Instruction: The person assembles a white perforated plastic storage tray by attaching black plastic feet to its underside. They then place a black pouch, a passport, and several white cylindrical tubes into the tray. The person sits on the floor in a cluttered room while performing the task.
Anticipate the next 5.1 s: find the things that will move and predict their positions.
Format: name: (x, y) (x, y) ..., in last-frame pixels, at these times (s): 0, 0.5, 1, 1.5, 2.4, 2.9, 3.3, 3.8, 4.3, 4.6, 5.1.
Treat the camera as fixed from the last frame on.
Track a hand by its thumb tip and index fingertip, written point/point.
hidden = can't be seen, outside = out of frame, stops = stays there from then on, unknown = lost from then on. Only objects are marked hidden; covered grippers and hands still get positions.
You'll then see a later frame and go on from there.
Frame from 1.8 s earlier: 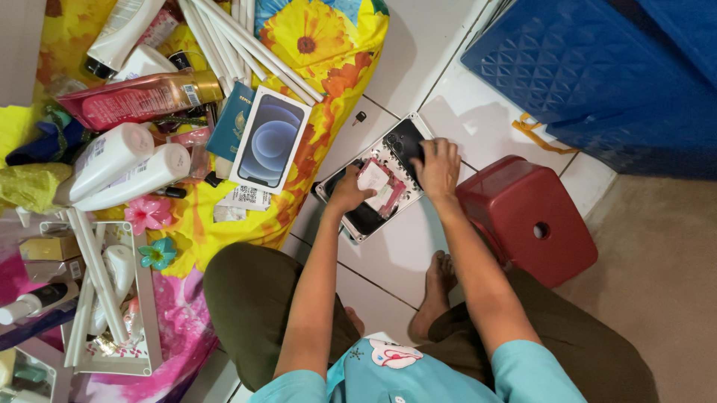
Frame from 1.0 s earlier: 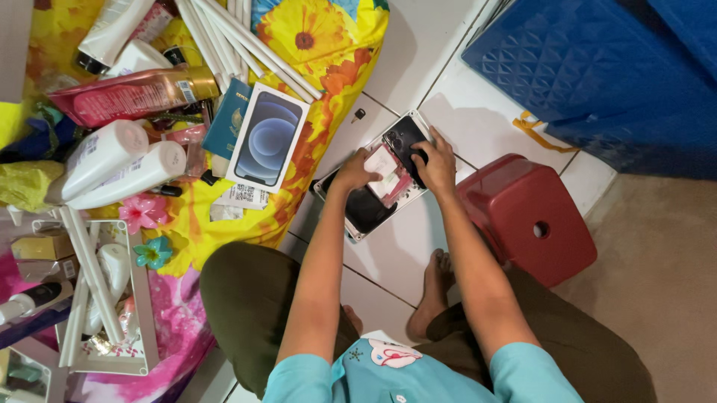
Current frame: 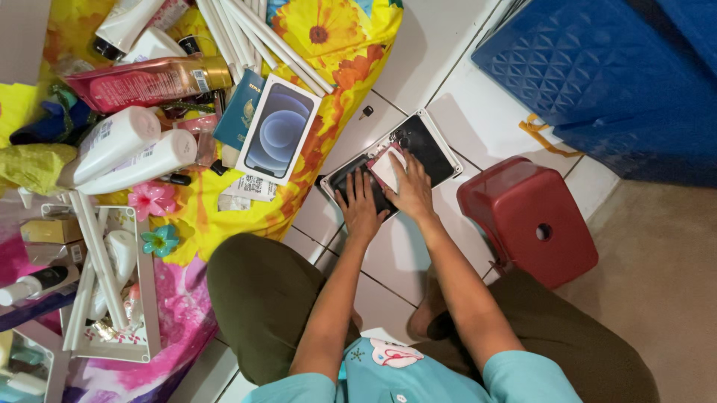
pink patterned pouch: (385, 170) (384, 170) (352, 190) (366, 195) stops
small white packet: (388, 169) (385, 168) (360, 188) (389, 168) hidden hidden (385, 171) hidden hidden hidden hidden
white iPhone box: (279, 130) (279, 130) (279, 130) (279, 130) (279, 130) (281, 123) (373, 125) (423, 158) (423, 156) (424, 153) (418, 157)
left hand: (388, 214)/(364, 173) (383, 212)/(364, 175) (350, 193)/(347, 189) (361, 200)/(344, 193) (323, 184)/(292, 180) (300, 173)/(268, 163) (342, 142)/(321, 124) (400, 147)/(392, 120) (404, 146)/(394, 120) (409, 145)/(393, 116) (323, 157)/(298, 136)
right hand: (386, 191)/(394, 152) (384, 190)/(393, 147) (362, 209)/(365, 171) (383, 186)/(393, 156) (322, 116)/(319, 90) (310, 102)/(315, 78) (412, 143)/(419, 100) (435, 174)/(453, 158) (437, 176)/(454, 164) (439, 175)/(459, 160) (341, 133)/(340, 112)

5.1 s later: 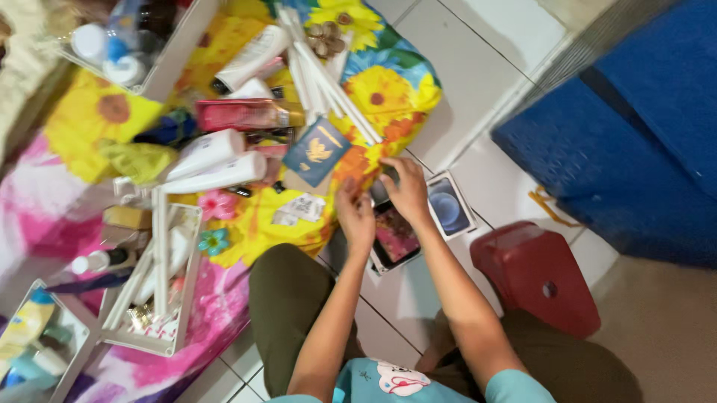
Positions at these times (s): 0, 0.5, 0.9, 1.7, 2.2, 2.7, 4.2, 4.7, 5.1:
teal passport: (317, 152) (319, 152) (352, 151) (331, 158) (409, 199) (428, 214) (408, 219) stops
tan paper card: (303, 181) (295, 174) (308, 160) (306, 156) (404, 227) (428, 238) hidden hidden hidden
left hand: (367, 195)/(350, 175) (328, 182)/(296, 167) (325, 190)/(300, 171) (331, 195)/(296, 177) (394, 202)/(390, 190) (412, 257)/(395, 215) (394, 262)/(387, 218) (399, 254)/(386, 215) (377, 176)/(372, 158)
right hand: (384, 179)/(386, 161) (331, 149)/(339, 129) (366, 143)/(370, 132) (337, 147)/(343, 127) (407, 180)/(411, 164) (435, 215)/(441, 196) (422, 225)/(419, 201) (420, 216)/(431, 192) (375, 153)/(378, 133)

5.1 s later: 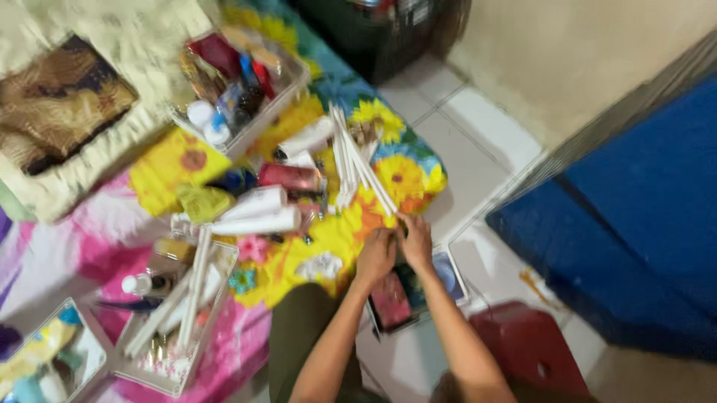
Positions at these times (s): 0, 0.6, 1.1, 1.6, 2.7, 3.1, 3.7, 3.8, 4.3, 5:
white plastic tube: hidden (377, 165) (344, 141) (343, 137) (410, 248) (406, 285) (382, 278) (380, 280) (363, 270) (360, 278)
white plastic tube: hidden hidden hidden hidden (364, 252) (363, 282) (361, 283) (361, 283) (357, 284) (352, 279)
bunch of white plastic tubes: (358, 166) (358, 166) (322, 168) (323, 179) (362, 252) (356, 285) (356, 285) (356, 285) (355, 284) (347, 279)
left hand: (393, 244)/(390, 229) (361, 204)/(352, 192) (332, 181)/(342, 182) (334, 192)/(342, 193) (380, 275)/(378, 276) (365, 299)/(362, 308) (360, 302)/(359, 293) (361, 301)/(359, 294) (360, 298)/(358, 294) (357, 292)/(358, 284)
right hand: (394, 224)/(398, 209) (382, 201)/(385, 188) (344, 166)/(357, 147) (343, 161)/(358, 157) (429, 273)/(434, 276) (429, 295)/(427, 288) (387, 283)/(390, 275) (387, 278)/(389, 275) (364, 276)/(367, 276) (362, 275)/(365, 274)

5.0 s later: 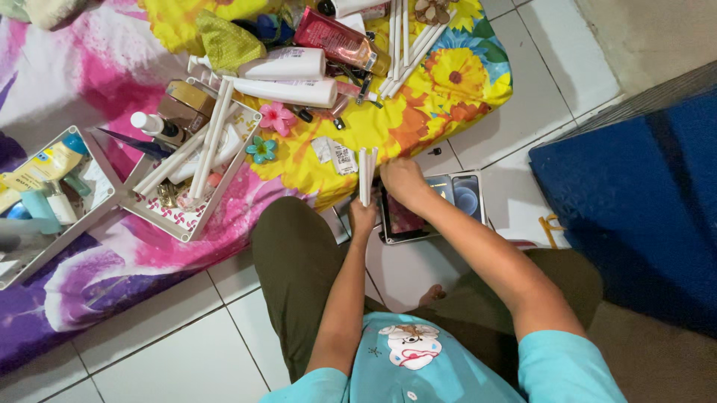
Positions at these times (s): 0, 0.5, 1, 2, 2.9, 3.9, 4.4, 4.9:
white plastic tube: (383, 175) (383, 177) (385, 177) (385, 179) (379, 177) (411, 176) stops
white plastic tube: (372, 176) (372, 173) (365, 168) (366, 164) (361, 163) (493, 143) (487, 185) (490, 199)
bunch of white plastic tubes: (363, 178) (364, 175) (355, 172) (354, 170) (349, 169) (443, 176) (431, 177) (432, 178)
left hand: (375, 189)/(377, 182) (377, 188)/(382, 179) (374, 183)/(377, 173) (379, 188)/(384, 177) (375, 189)/(380, 180) (446, 198)/(449, 188) (424, 198)/(424, 197) (421, 197)/(421, 182)
right hand: (386, 172)/(389, 172) (389, 176)/(391, 176) (391, 174)/(394, 174) (390, 175)/(393, 176) (387, 170)/(389, 170) (496, 160)/(499, 162) (477, 191)/(483, 188) (487, 211)/(496, 206)

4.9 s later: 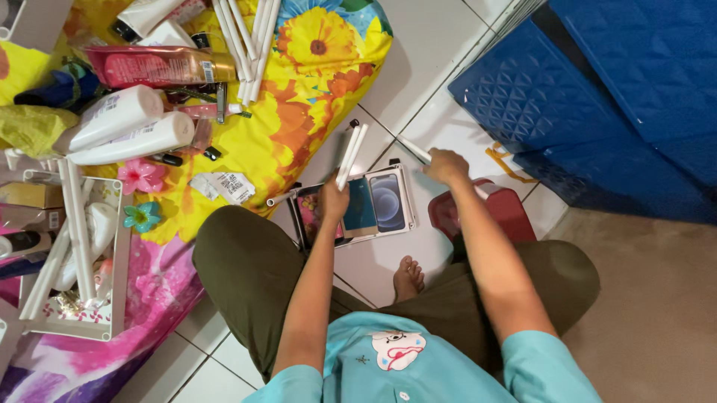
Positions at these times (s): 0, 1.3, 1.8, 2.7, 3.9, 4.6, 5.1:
white plastic tube: (421, 153) (439, 169) (432, 146) (415, 161) (415, 155) stops
right hand: (422, 168)/(430, 158) (416, 172)/(418, 173) (412, 157)/(410, 155) (400, 163)/(402, 159) stops

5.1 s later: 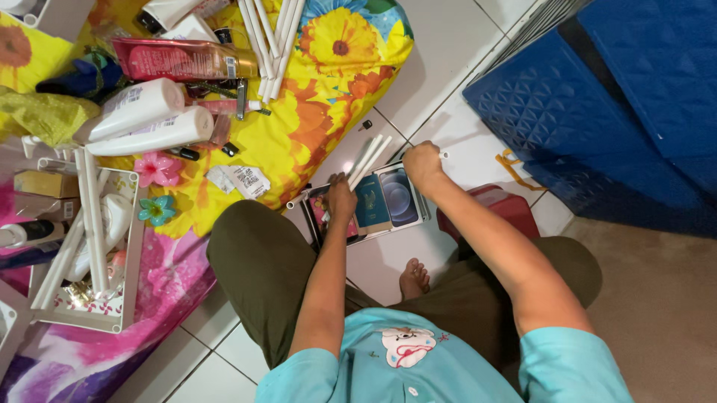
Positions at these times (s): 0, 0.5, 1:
white plastic tube: (428, 158) (427, 156) (435, 131)
bunch of white plastic tubes: (366, 163) (364, 163) (369, 142)
left hand: (351, 186)/(344, 167) (349, 186)/(346, 169) (369, 167)/(364, 163)
right hand: (416, 162)/(415, 163) (415, 160)/(415, 161) (405, 145)/(402, 138)

